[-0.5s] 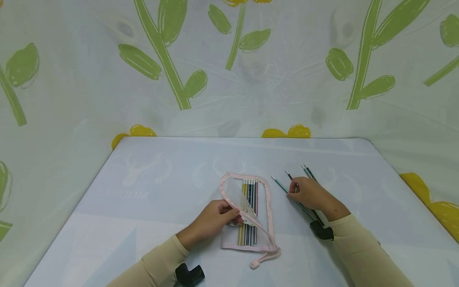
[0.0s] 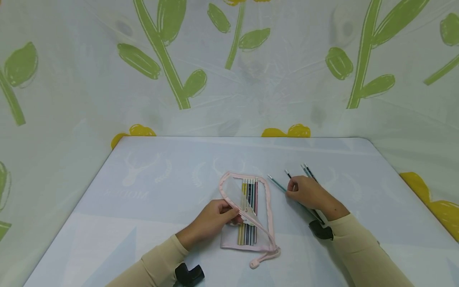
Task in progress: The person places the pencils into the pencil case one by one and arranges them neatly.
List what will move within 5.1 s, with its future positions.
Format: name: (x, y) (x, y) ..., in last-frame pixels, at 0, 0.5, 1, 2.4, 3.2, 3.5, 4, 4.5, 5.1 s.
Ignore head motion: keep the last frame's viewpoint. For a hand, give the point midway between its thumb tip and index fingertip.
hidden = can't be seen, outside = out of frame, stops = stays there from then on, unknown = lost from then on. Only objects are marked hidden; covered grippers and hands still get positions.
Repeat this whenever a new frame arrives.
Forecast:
teal pencil: (291, 197) (289, 196) (286, 192) (277, 192) (272, 198) (269, 200) (263, 204) (261, 209) (257, 210)
right hand: (287, 194) (283, 191) (279, 187) (278, 177) (272, 184) (269, 185) (263, 189) (259, 196) (256, 198)

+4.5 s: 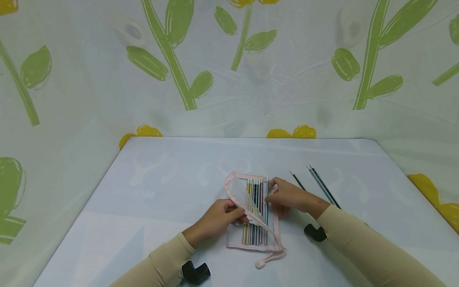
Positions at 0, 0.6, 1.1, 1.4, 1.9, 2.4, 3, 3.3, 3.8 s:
right hand: (265, 196) (262, 198) (260, 200) (260, 200) (270, 201) (288, 194) (295, 190) (299, 188) (302, 188)

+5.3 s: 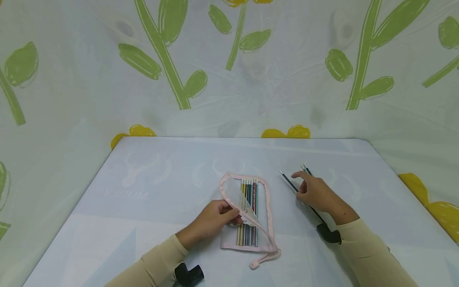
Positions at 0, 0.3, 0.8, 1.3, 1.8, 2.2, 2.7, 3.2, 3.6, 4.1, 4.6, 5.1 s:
black pencil: (301, 197) (300, 196) (297, 195) (295, 193) (291, 192) (289, 192) (284, 193) (281, 194) (279, 195) (275, 198) (273, 201) (270, 207)
right hand: (294, 187) (293, 187) (290, 185) (290, 181) (291, 178) (290, 179) (287, 180) (283, 182) (281, 182) (278, 186) (277, 187) (274, 193)

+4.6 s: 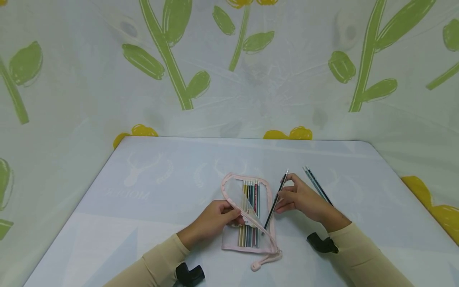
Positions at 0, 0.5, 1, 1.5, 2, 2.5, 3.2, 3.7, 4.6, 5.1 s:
black pencil: (275, 203) (272, 208) (268, 212) (265, 214) (262, 214) stops
right hand: (279, 188) (276, 194) (270, 197) (263, 197) (259, 199) (257, 200) (261, 202) (276, 194) (305, 188) (313, 188)

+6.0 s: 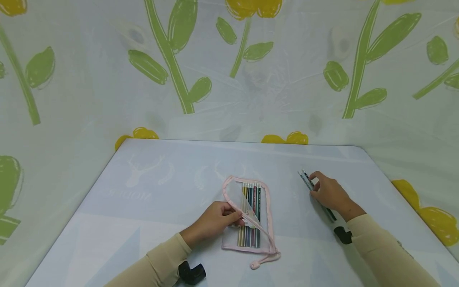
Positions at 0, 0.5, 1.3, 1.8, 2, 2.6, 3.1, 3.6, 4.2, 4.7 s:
light blue-grey pencil: (316, 197) (314, 197) (309, 197) (302, 198) (299, 199) (293, 199) (288, 198) (282, 195) (279, 196) (276, 199)
right hand: (310, 187) (309, 187) (303, 187) (294, 187) (292, 188) (285, 187) (284, 185) (281, 182) (281, 183) (277, 186)

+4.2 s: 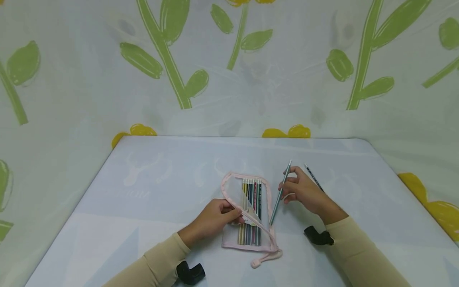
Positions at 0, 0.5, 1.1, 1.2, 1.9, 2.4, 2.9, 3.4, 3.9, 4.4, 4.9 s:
light blue-grey pencil: (280, 193) (277, 197) (275, 200) (275, 200) (273, 202) (272, 203) (271, 204) (270, 205) (269, 207) (266, 210) (265, 211)
right hand: (282, 180) (278, 183) (277, 183) (277, 184) (275, 184) (273, 184) (272, 184) (271, 183) (269, 185) (265, 187) (264, 188)

